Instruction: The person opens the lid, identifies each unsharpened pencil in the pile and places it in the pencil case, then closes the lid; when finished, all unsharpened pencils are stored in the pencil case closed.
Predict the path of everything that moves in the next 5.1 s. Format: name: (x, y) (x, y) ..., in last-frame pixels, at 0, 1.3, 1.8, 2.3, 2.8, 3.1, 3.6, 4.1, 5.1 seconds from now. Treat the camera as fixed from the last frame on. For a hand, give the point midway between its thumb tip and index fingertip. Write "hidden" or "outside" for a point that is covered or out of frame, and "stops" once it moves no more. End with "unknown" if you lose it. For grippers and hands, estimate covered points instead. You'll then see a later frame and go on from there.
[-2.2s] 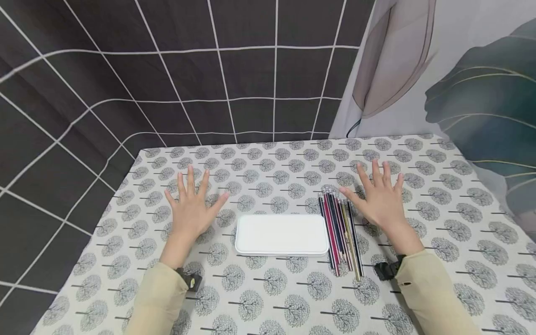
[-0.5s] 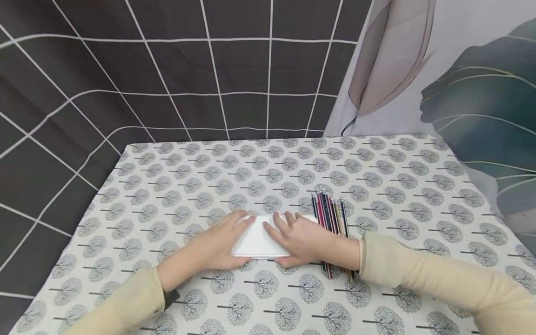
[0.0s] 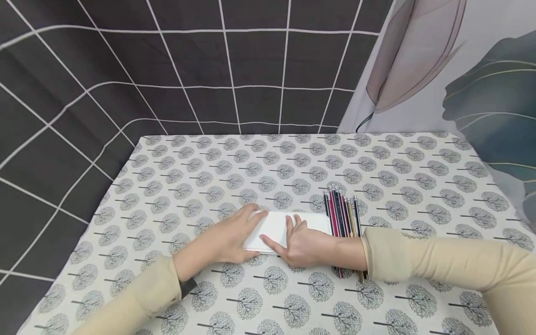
white pencil case: (287, 232) (287, 231) (284, 232) (283, 228) (283, 221) stops
dark blue striped pencil: (331, 233) (331, 233) (331, 233) (331, 233) (331, 233) (331, 233) (332, 233) (333, 233) (317, 207)
left hand: (267, 234) (266, 233) (264, 233) (247, 222) (249, 226) stops
right hand: (277, 248) (272, 246) (286, 243) (310, 197) (328, 178) (339, 196) (332, 214) (331, 217) (318, 202)

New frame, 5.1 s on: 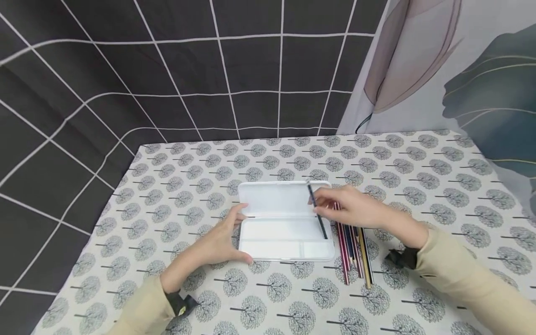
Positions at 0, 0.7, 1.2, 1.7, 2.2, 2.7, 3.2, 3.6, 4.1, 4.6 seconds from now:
dark blue striped pencil: (317, 211) (283, 234) stops
red striped pencil: (343, 242) (343, 242) (343, 242) (343, 242) (340, 239) (339, 241) (342, 228) (332, 193) (317, 203) (302, 208)
right hand: (318, 206) (305, 240) (309, 241) (340, 221) (341, 226) (339, 228) (341, 211) (335, 186) (320, 202) (311, 223)

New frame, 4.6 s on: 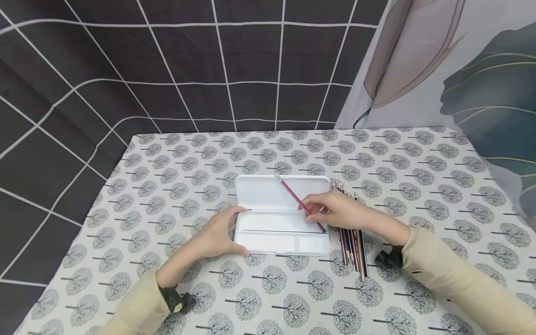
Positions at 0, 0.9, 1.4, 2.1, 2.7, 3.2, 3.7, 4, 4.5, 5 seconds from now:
red striped pencil: (300, 203) (282, 229) stops
red striped pencil: (342, 227) (342, 227) (342, 227) (341, 226) (338, 226) (342, 227) (349, 216) (346, 206) (332, 200) (307, 205)
right hand: (309, 218) (306, 231) (331, 223) (343, 219) (339, 219) (344, 219) (351, 212) (348, 209) (335, 206) (316, 218)

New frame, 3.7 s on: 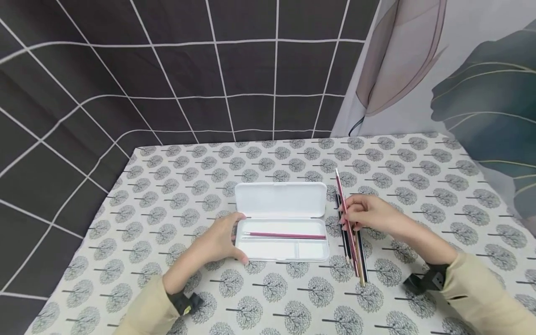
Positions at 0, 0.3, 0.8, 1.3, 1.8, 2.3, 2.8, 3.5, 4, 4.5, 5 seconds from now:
red striped pencil: (347, 221) (343, 210) (329, 204) (305, 210) (282, 235) stops
right hand: (348, 216) (345, 213) (332, 211) (314, 223) (301, 240) (309, 238) (344, 229) (346, 225) (354, 223) (351, 222) (348, 224)

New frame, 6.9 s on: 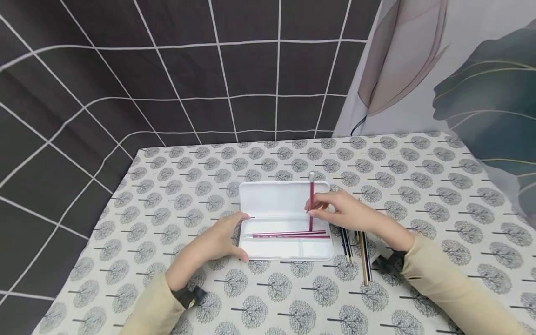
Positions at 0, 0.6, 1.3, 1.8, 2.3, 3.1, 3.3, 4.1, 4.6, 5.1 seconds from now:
red striped pencil: (312, 202) (287, 220) (286, 234) stops
gold pencil: (362, 245) (362, 245) (362, 245) (362, 245) (362, 245) (358, 243) (357, 241) (360, 237) (343, 203) (300, 207)
right hand: (313, 214) (300, 229) (312, 237) (343, 221) (368, 226) (358, 234) (356, 233) (361, 236) (345, 200) (306, 214)

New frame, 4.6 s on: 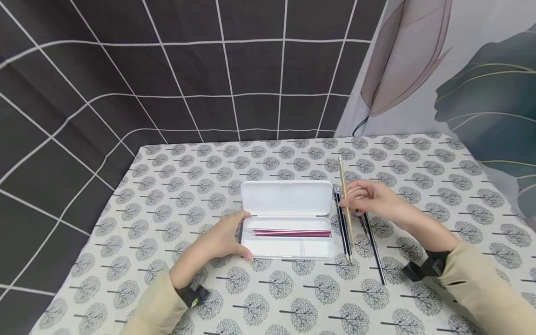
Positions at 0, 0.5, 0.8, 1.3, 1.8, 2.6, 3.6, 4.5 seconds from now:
gold pencil: (346, 202) (304, 206) (291, 218) (287, 230) stops
dark blue striped pencil: (374, 244) (374, 244) (374, 244) (374, 244) (374, 244) (374, 242) (379, 227) (323, 190)
right hand: (348, 199) (309, 212) (302, 225) (305, 232) (335, 220) (381, 241) (382, 231) (325, 200)

